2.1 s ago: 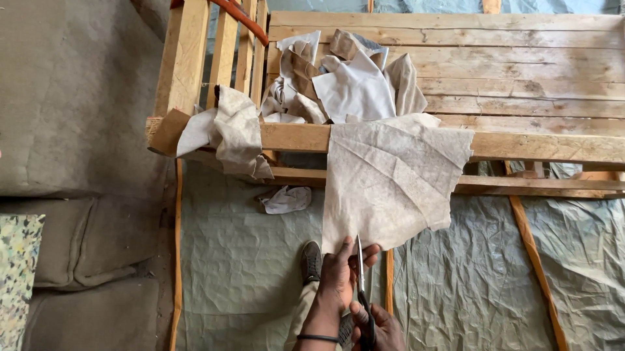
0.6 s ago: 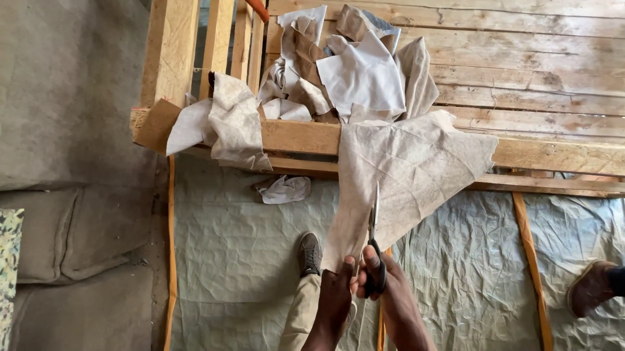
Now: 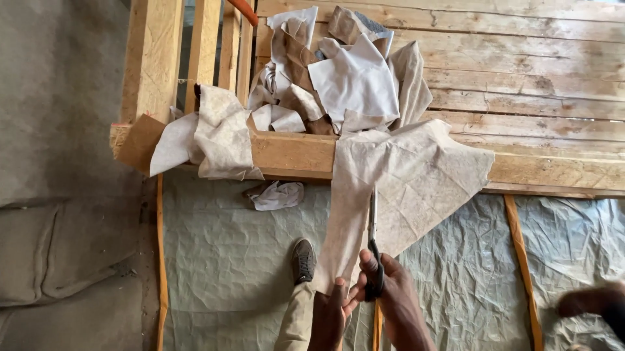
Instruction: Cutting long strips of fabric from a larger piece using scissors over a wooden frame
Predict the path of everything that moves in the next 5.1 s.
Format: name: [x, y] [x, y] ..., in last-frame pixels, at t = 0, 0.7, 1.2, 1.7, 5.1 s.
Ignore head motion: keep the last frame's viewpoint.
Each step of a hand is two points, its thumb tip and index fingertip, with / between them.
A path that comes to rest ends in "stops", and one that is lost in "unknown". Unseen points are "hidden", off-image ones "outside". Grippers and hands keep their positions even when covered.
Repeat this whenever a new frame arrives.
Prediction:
black-handled scissors: [373, 246] [380, 211] [391, 209] hidden [378, 250]
large beige fabric piece: [400, 183] [402, 171] [420, 140] [408, 145] [393, 159]
left hand: [342, 277]/[352, 274] [340, 273]/[332, 262] [369, 164]/[358, 189] [381, 231]/[345, 247] [355, 238]/[338, 225]
right hand: [362, 251]/[362, 270] [367, 214]/[376, 234] [379, 218]/[390, 241] unknown

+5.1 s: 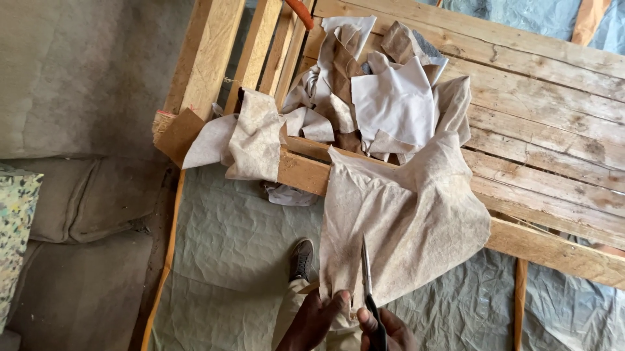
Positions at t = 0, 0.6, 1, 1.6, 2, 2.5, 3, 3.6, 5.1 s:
black-handled scissors: [369, 297] [371, 277] [372, 268] [377, 272] [381, 272] [380, 268] [378, 263] [364, 240] [333, 194]
large beige fabric piece: [405, 219] [405, 228] [406, 223] [408, 196] [409, 197] [401, 189] [395, 184] [384, 188] [375, 183]
left hand: [348, 290]/[337, 263] [349, 312]/[347, 291] [342, 316]/[339, 301] [358, 204]/[322, 198] [363, 213]/[347, 229] [368, 223]/[368, 212] [358, 227]/[372, 221] [347, 235]/[351, 241] [325, 216]/[331, 211]
right hand: [357, 309]/[366, 334] [363, 292]/[362, 311] [365, 278]/[364, 299] [368, 283]/[380, 306] [374, 283]/[385, 306] [369, 279]/[383, 305] [369, 277]/[384, 303] [358, 249]/[368, 270] [336, 193]/[322, 215]

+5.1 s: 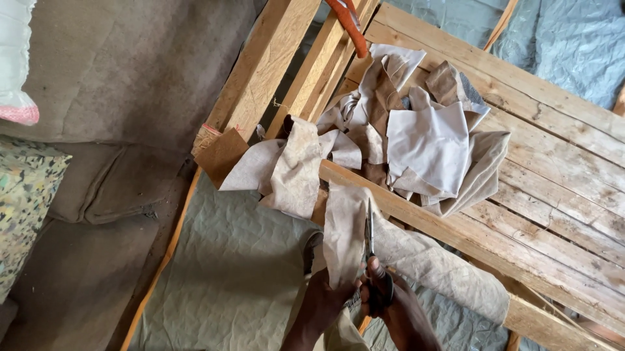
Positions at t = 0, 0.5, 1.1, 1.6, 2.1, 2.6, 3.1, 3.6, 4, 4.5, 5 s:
black-handled scissors: [371, 257] [368, 260] [370, 228] [397, 199] [493, 247] [492, 244] [489, 247] [524, 251] [593, 242] outside outside
large beige fabric piece: [415, 253] [411, 246] [416, 240] [442, 240] [424, 258] [428, 259] [433, 269] [438, 287] [471, 287] [424, 261] [398, 298]
beige fabric strip with brown backing: hidden hidden hidden [341, 201] [288, 149] [309, 168] stops
left hand: [359, 279]/[364, 271] [345, 302]/[353, 302] [331, 287]/[344, 287] [328, 253]/[335, 260] [358, 172]/[316, 146] [378, 252]/[368, 240] [407, 266]/[377, 245] [400, 297]/[380, 286] [402, 229]/[390, 225] [381, 271]/[369, 243] [355, 346]/[343, 304]
right hand: [376, 260]/[355, 275] [366, 268]/[363, 290] [367, 236]/[365, 257] [398, 203]/[391, 220] [473, 262]/[494, 268] [485, 272]/[496, 261] [482, 273]/[494, 262] [501, 273]/[520, 264] [546, 255]/[574, 266] outside outside

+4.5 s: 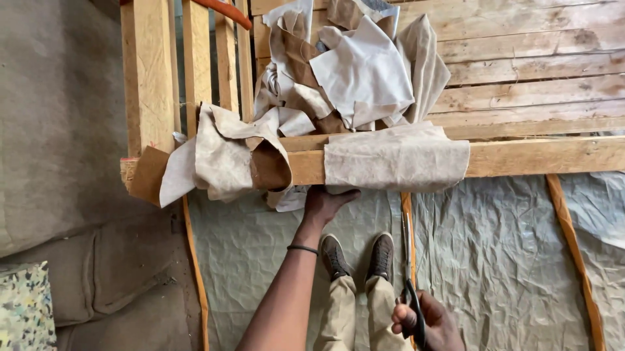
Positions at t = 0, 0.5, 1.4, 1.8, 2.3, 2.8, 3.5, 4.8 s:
black-handled scissors: [409, 284] [397, 347] outside outside outside outside outside [384, 290]
large beige fabric piece: [393, 161] [384, 207] [389, 242] [389, 246] [387, 240] [389, 239] [391, 248] [396, 196]
left hand: [360, 194]/[341, 178] [367, 274]/[345, 247] [367, 323]/[343, 303] [367, 334]/outside [365, 332]/outside [358, 337]/[361, 329] outside/[360, 325] [341, 325]/[336, 311]
right hand: [398, 307]/[400, 308] outside outside outside outside outside outside [373, 303]/[375, 315]

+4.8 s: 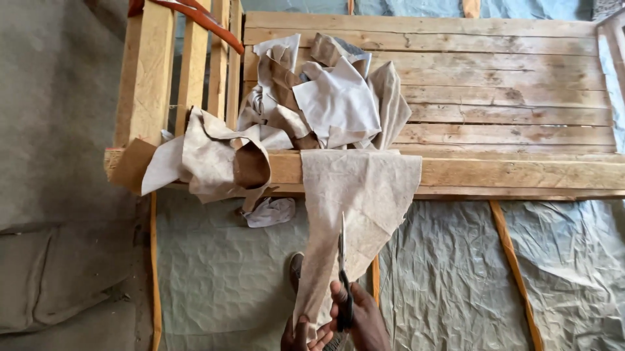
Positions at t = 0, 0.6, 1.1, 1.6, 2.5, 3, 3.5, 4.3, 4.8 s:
black-handled scissors: [343, 273] [343, 248] [347, 218] [347, 222] [349, 231] [349, 225] [344, 223] [353, 209] [336, 173]
large beige fabric piece: [358, 200] [359, 197] [359, 197] [356, 188] [347, 166] [343, 164] [336, 165] [337, 143] [347, 127]
left hand: [303, 318]/[299, 308] [298, 303]/[303, 298] [299, 305]/[299, 299] unknown
right hand: [333, 284]/[334, 297] [333, 254]/[335, 272] [338, 224]/[341, 242] [338, 230]/[342, 245] [343, 241]/[342, 255] [339, 233]/[349, 252] [337, 230]/[337, 248] [348, 230]/[358, 242] [333, 184]/[335, 203]

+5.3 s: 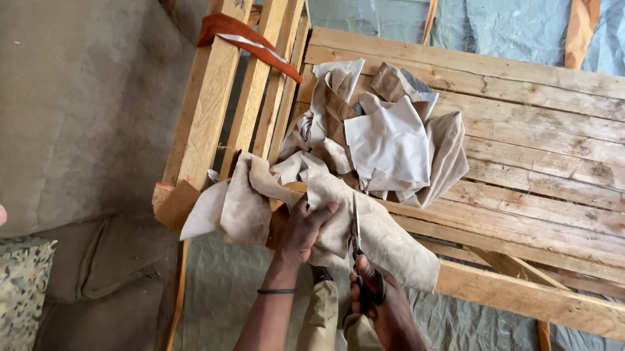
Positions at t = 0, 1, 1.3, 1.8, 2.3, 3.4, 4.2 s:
black-handled scissors: [357, 252] [348, 217] [342, 213] [330, 211] [329, 193] [398, 154] [501, 189]
large beige fabric piece: [376, 234] [361, 208] [367, 212] [360, 208] [361, 207] [355, 216] [428, 241]
long beige fabric strip: hidden hidden hidden hidden [315, 187] [293, 189] [299, 213]
left hand: [337, 206]/[332, 196] [324, 153]/[294, 176] [334, 140]/[337, 143] [318, 138]/[323, 145] [311, 139]/[314, 144] [270, 92]/[253, 103] [376, 273]/[349, 243]
right hand: [361, 260]/[351, 280] [337, 230]/[346, 250] [337, 220]/[334, 240] [336, 212]/[321, 238] [326, 195]/[321, 217] [370, 166]/[389, 177] [475, 213]/[488, 202]

